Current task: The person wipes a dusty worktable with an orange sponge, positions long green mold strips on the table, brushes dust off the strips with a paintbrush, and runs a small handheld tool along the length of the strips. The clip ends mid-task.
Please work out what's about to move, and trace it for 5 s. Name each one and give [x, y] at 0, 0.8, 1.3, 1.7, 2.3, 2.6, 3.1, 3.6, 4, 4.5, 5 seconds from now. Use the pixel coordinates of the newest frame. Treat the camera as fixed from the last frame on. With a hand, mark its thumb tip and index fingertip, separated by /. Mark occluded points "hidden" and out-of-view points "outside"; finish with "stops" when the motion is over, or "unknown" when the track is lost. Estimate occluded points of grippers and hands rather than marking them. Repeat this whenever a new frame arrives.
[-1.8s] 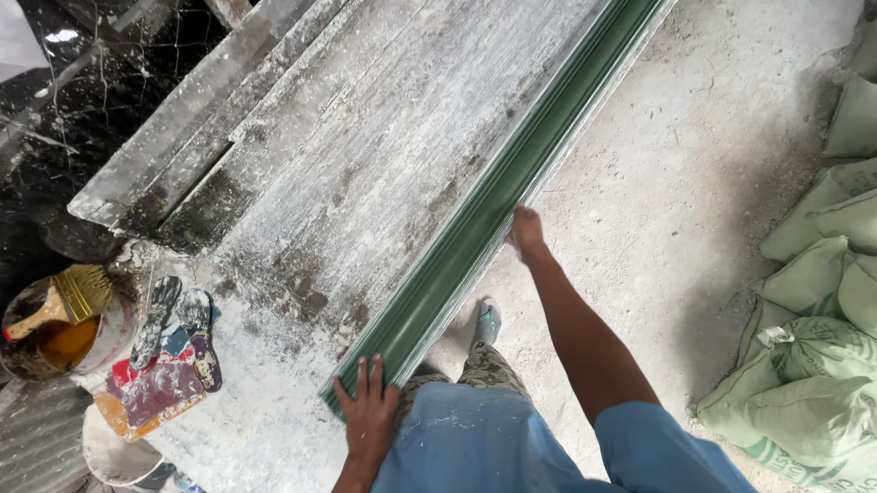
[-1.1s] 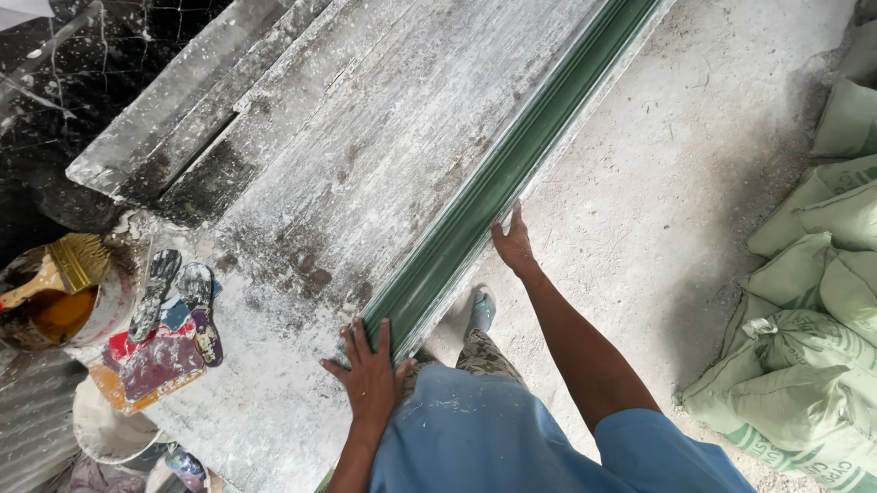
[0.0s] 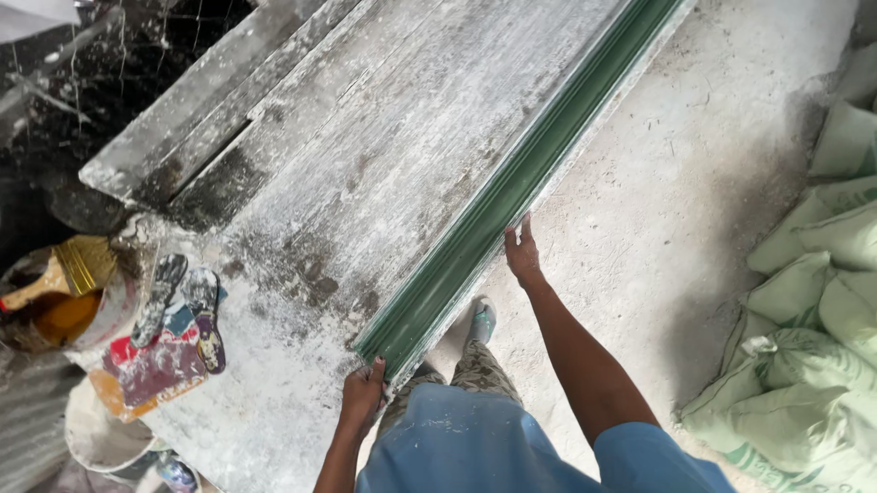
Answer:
long dark green mold strip: [521, 171] [533, 167] [570, 134] stops
long olive green mold strip: [322, 89] [322, 89] [322, 89] [322, 89] [391, 4] [411, 10] [471, 97] [459, 122] [472, 97] [478, 90] [485, 89]
left hand: [382, 352]/[385, 383] [393, 339]/[393, 361] [357, 310]/[361, 332] [248, 190]/[213, 155] [238, 175]/[200, 174] [252, 203]/[227, 194] [358, 306]/[351, 297] [309, 349]/[282, 316] [346, 293]/[290, 269] [268, 307]/[270, 331] [292, 314]/[304, 328]
right hand: [502, 215]/[529, 198] [499, 220]/[525, 200] [491, 186]/[503, 178] [399, 193]/[393, 180] [443, 123]/[439, 131] [437, 77]/[431, 93] [501, 57]/[496, 82] [472, 123]/[472, 137] [493, 89]/[487, 103] [496, 100]/[494, 122] [504, 94]/[504, 116]

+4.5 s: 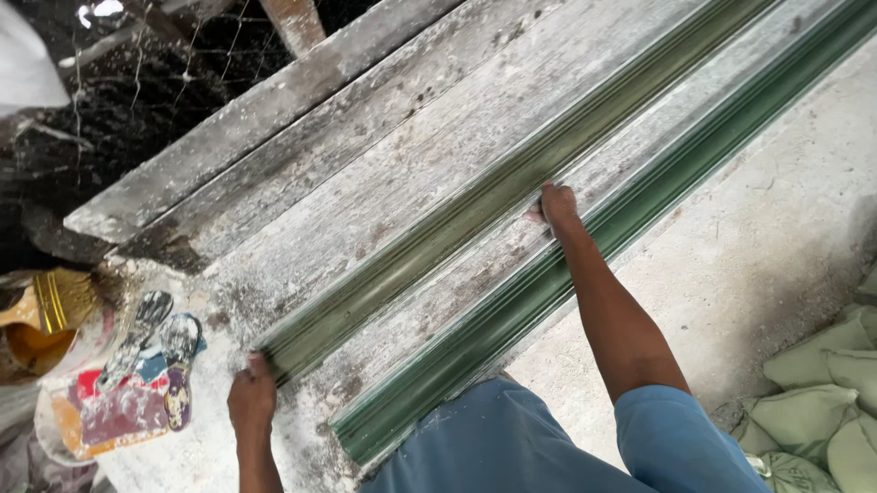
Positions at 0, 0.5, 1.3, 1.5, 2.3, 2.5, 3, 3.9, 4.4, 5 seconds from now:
long olive green mold strip: [528, 171] [538, 172] [536, 177] [531, 174] [523, 171] [497, 190] stops
wide wooden-handled paintbrush: [34, 305] [34, 305] [34, 305] [34, 305] [34, 305] [34, 305] [34, 305] [37, 303] outside outside
left hand: [254, 347]/[253, 366] [277, 361]/[287, 373] [282, 364]/[284, 376] [286, 359]/[286, 372] [302, 334]/[296, 347] [305, 334]/[298, 348] [38, 334]/[38, 326] [55, 300]/[25, 296] outside outside
right hand: [545, 176]/[537, 197] [556, 170]/[550, 195] [534, 184]/[542, 195] [493, 224]/[515, 223] [375, 302]/[395, 255] [338, 327]/[343, 285] [282, 361]/[281, 339] [278, 301]/[277, 265] [276, 296]/[268, 265] [289, 298]/[288, 278]

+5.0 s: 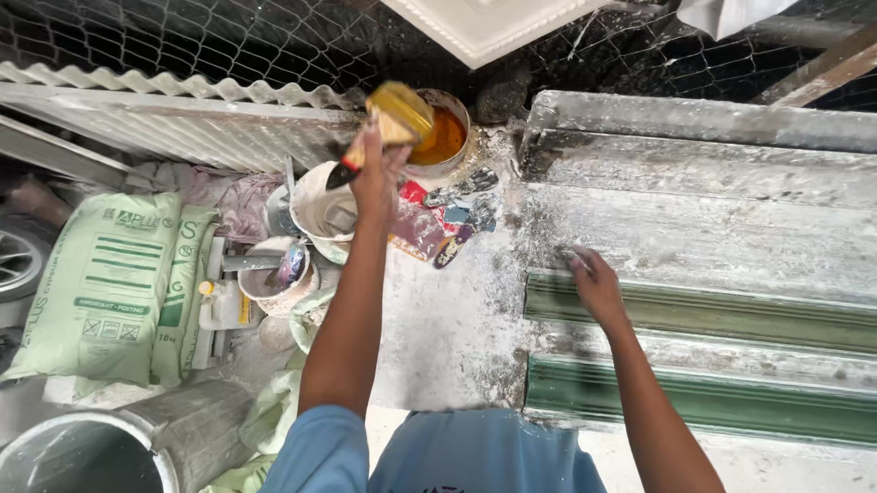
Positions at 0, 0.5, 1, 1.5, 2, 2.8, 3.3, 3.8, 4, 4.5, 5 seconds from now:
wide wooden-handled paintbrush: [381, 131] [461, 318] [573, 350] [638, 408] outside outside outside outside outside outside outside
left hand: [372, 128]/[380, 129] [446, 319]/[451, 301] [564, 338]/[558, 314] [640, 429]/[647, 425] outside outside outside outside outside outside outside
right hand: [571, 258]/[572, 243] [600, 328]/[590, 315] [700, 386]/[686, 372] [773, 442]/[761, 426] outside/[817, 482] outside outside outside outside outside outside

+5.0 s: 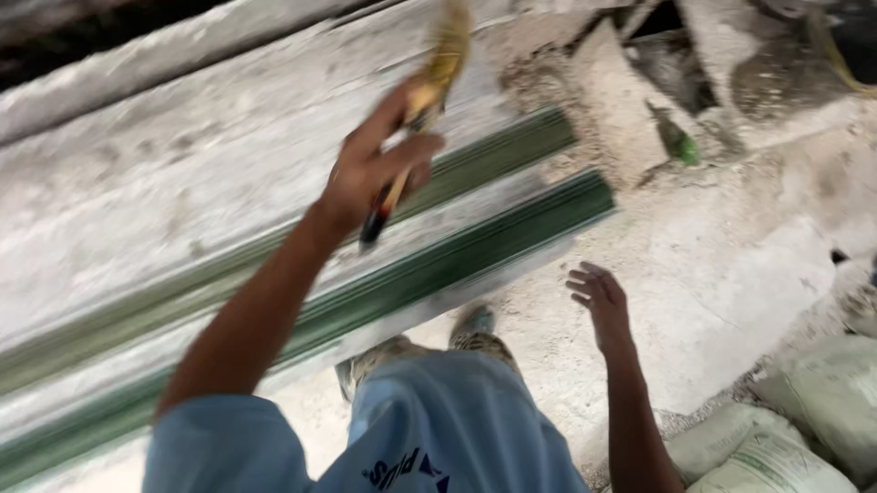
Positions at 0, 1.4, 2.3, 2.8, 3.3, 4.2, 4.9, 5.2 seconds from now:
wide wooden-handled paintbrush: [418, 116] outside outside outside outside outside [262, 360] [370, 315]
left hand: [434, 142]/[438, 131] outside outside outside outside outside [256, 383]/[245, 363] [362, 335]/[358, 316]
right hand: [592, 278]/[583, 266] outside outside outside outside outside [252, 480]/[261, 460] [342, 423]/[347, 408]

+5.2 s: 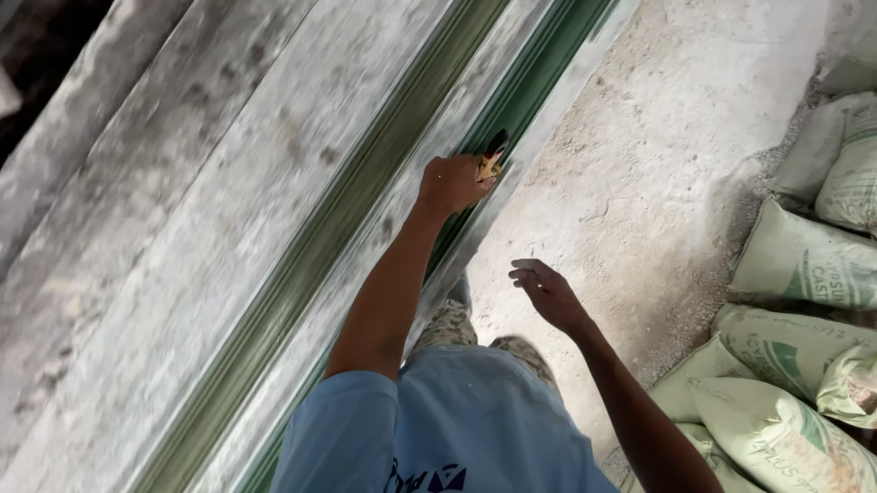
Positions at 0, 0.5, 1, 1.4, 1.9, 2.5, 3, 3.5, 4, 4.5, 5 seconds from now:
wide wooden-handled paintbrush: [489, 163] [584, 26] outside outside outside [382, 240] [248, 440] outside outside outside outside
left hand: [494, 184]/[477, 175] [595, 46]/[568, 43] outside outside outside [393, 232]/[379, 224] [254, 434]/[232, 423] outside outside outside outside
right hand: [523, 274]/[515, 265] [610, 107]/[599, 105] outside outside outside [495, 241]/[489, 235] [313, 365]/[308, 359] outside outside outside [380, 433]/[374, 425]

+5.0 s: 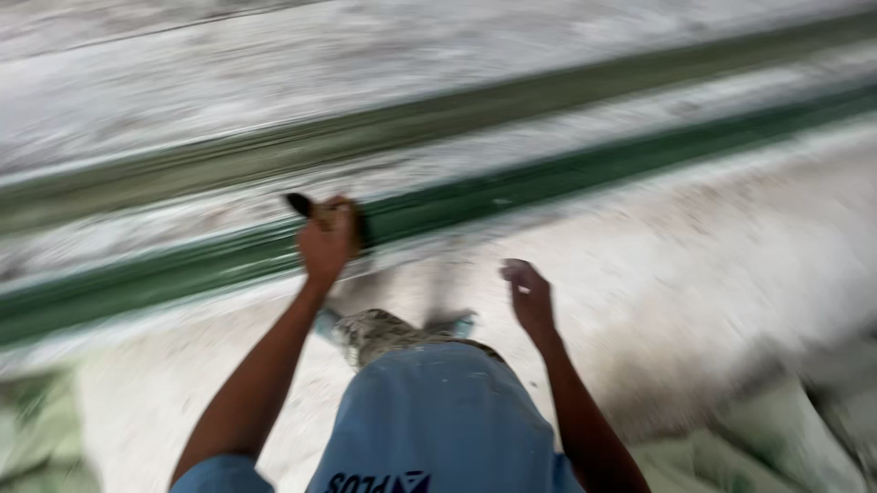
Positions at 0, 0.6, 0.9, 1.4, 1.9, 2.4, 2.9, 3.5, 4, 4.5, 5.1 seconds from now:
wide wooden-handled paintbrush: [329, 219] [599, 141] [720, 117] outside outside outside [740, 136] [447, 175] [206, 238] [7, 302] [83, 225]
left hand: [347, 206]/[343, 213] [622, 140]/[611, 137] [742, 118]/[732, 113] outside outside outside [748, 140]/[740, 120] [453, 182]/[442, 180] [227, 239]/[206, 242] [15, 291]/outside [94, 230]/[93, 206]
right hand: [513, 270]/[506, 262] [678, 257]/[674, 249] [757, 240]/[746, 250] outside outside outside [825, 122]/[818, 130] [546, 197]/[533, 194] [355, 211]/[371, 205] [328, 205]/[346, 189] [358, 200]/[417, 187]

